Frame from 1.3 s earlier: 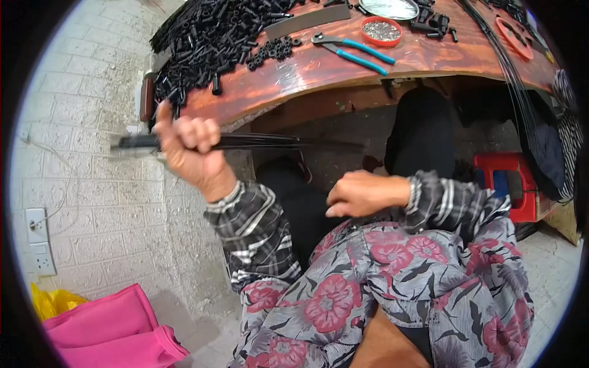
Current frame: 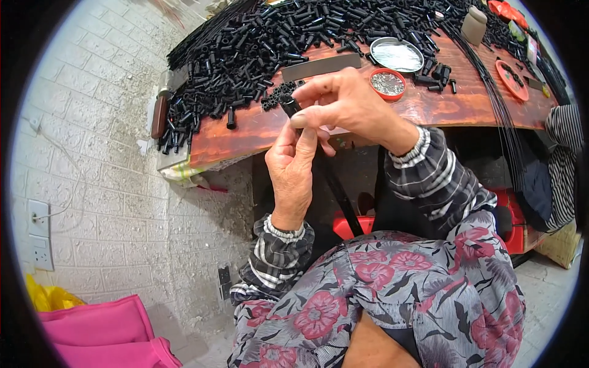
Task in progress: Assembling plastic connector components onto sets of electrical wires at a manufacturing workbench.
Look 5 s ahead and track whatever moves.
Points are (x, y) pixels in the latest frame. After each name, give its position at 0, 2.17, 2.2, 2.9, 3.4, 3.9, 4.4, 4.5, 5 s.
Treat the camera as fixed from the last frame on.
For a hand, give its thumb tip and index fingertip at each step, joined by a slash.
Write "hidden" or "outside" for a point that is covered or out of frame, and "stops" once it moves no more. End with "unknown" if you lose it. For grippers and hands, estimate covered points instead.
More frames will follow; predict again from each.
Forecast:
bundle of thin black rods: (327, 173) (300, 231) (299, 233) (331, 205) (325, 213) (297, 233) (298, 238) (299, 237) (302, 230)
black plastic ring connector: hidden hidden hidden (249, 130) (239, 119) (237, 117) (236, 121) (240, 118) (245, 104)
left hand: (319, 135)/(324, 125) (265, 150)/(274, 137) (268, 151)/(279, 138) (257, 148)/(252, 136) (242, 132)/(246, 128) (224, 121)/(241, 106) (224, 123)/(231, 115) (224, 119)/(231, 112) (234, 105)/(251, 97)
right hand: (306, 123)/(304, 110) (279, 158)/(281, 164) (281, 159)/(282, 165) (321, 131)/(314, 130) (312, 150)/(303, 148) (257, 176)/(252, 168) (259, 172)/(259, 170) (258, 173)/(259, 172) (264, 162)/(270, 164)

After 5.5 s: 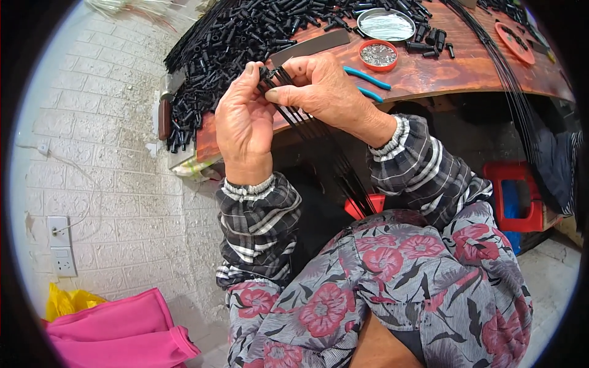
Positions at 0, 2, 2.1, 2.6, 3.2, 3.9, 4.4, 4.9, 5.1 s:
bundle of thin black rods: (320, 147) (316, 146) (316, 146) (308, 157) (299, 162) (321, 149) (324, 142) (329, 140) (329, 136)
black plastic ring connector: (264, 73) (265, 77) (266, 77) (251, 100) (244, 101) (278, 73) (289, 66) (292, 67) (292, 62)
left hand: (252, 74)/(261, 69) (261, 90)/(272, 75) (260, 91)/(272, 76) (236, 118)/(260, 91) (245, 112)/(254, 94) (278, 98)/(282, 88) (290, 84)/(292, 81) (300, 82)/(296, 70) (306, 75)/(309, 55)
right hand: (280, 102)/(284, 102) (283, 96)/(294, 105) (283, 96)/(294, 105) (272, 123)/(297, 126) (262, 118)/(288, 128) (296, 95)/(303, 97) (306, 90)/(314, 93) (314, 87)/(331, 102) (314, 78)/(321, 108)

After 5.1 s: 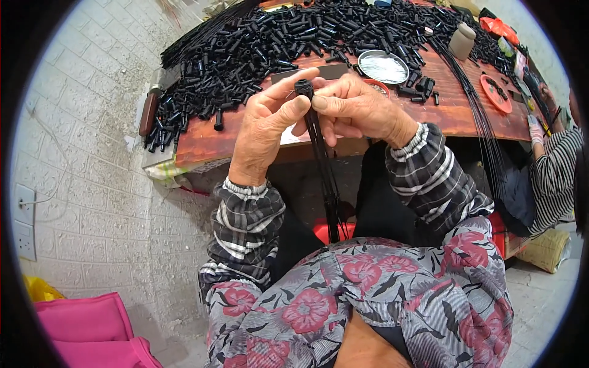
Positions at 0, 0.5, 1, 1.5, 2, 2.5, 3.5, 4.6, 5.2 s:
bundle of thin black rods: (323, 164) (301, 138) (311, 168) (306, 161) (283, 186) (282, 183) (304, 200) (307, 196) (305, 190)
black plastic ring connector: (304, 87) (271, 89) (284, 133) (276, 126) (244, 163) (249, 155) (281, 177) (285, 177) (277, 162)
blue-handled pliers: (375, 124) (375, 124) (375, 124) (375, 124) (332, 110) (310, 163) (334, 164) (342, 170) (328, 155)
left hand: (315, 103)/(318, 84) (301, 108)/(293, 91) (255, 135)/(306, 153) (250, 130)/(297, 147) (225, 178)/(268, 175) (233, 161)/(272, 147) (307, 196)/(303, 160) (317, 194)/(311, 161) (304, 179)/(308, 152)
right hand: (323, 107)/(320, 136) (298, 166)/(299, 160) (332, 166)/(319, 144) (342, 96)/(344, 91) (355, 149)/(348, 117) (343, 174)/(318, 152) (371, 191)/(354, 172) (379, 202)/(362, 183) (368, 170)/(357, 152)

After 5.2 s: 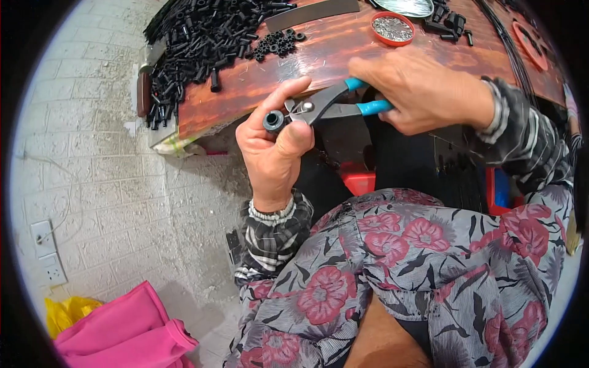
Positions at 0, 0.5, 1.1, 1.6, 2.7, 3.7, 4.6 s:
bundle of thin black rods: (313, 149) (299, 143) (300, 143) (297, 133) (325, 132) (337, 129) (338, 136)
black plastic ring connector: (273, 121) (256, 113) (257, 108) (245, 114) (292, 98) (306, 84) (307, 87)
blue-handled pliers: (339, 100) (316, 90) (318, 84) (386, 1) outside (349, 37) (339, 29)
left hand: (309, 138)/(312, 101) (216, 106)/(291, 81) (217, 111)/(288, 84) (232, 131)/(272, 123) (282, 120)/(321, 109) (293, 92)/(322, 74) (290, 98)/(324, 75)
right hand: (390, 116)/(374, 95) (364, 98)/(328, 64) (337, 99)/(349, 88) (415, 33)/(411, 23) (395, 29)/(394, 21) (334, 86)/(329, 75) (332, 86)/(325, 74)

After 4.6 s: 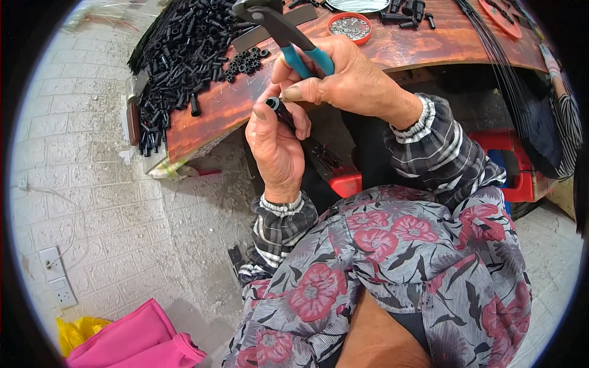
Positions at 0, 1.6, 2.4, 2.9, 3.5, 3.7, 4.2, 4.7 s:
bundle of thin black rods: (309, 145) (309, 146) (312, 140) (293, 152) (294, 154) (293, 155) (279, 160) (281, 167)
black plastic ring connector: (273, 104) (277, 103) (279, 102) (248, 119) (250, 117) (249, 118) (239, 127) (237, 134)
blue-handled pliers: (290, 44) (282, 48) (308, 61) (330, 84) (315, 86) (315, 86) (308, 101) (311, 86)
left hand: (257, 117)/(290, 89) (265, 114)/(292, 90) (264, 111)/(290, 82) (232, 131)/(272, 93) (231, 131)/(273, 93) (230, 134)/(271, 95) (220, 138)/(265, 104) (207, 137)/(278, 107)
right hand: (293, 100)/(286, 89) (297, 100)/(282, 84) (307, 101)/(294, 92) (340, 101)/(351, 86) (343, 87)/(317, 65) (340, 83)/(326, 66) (324, 114)/(330, 101) (328, 95)/(332, 81)

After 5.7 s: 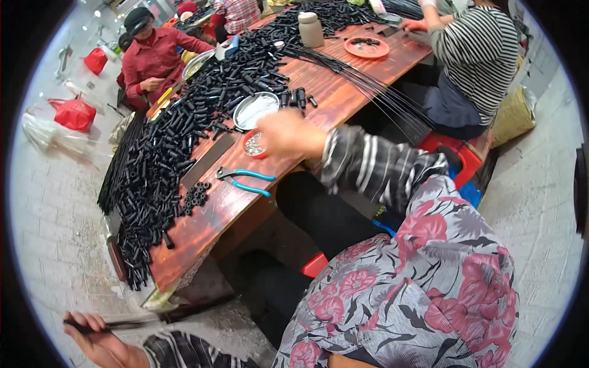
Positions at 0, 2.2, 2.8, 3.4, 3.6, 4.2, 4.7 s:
bundle of thin black rods: (364, 81) (323, 95) (239, 96) (306, 99) (309, 72) (312, 54) hidden
left hand: (72, 335)/(80, 325) (234, 310)/(236, 310) (183, 293)/(187, 291) (219, 275)/(221, 270) (225, 273)/(227, 268) (234, 267)/(236, 262) (235, 272)/(237, 267)
right hand: (271, 150)/(275, 143) (349, 109)/(355, 107) (265, 110)/(276, 115) (326, 116)/(334, 119) (326, 94)/(330, 99) (333, 71)/(338, 68) outside

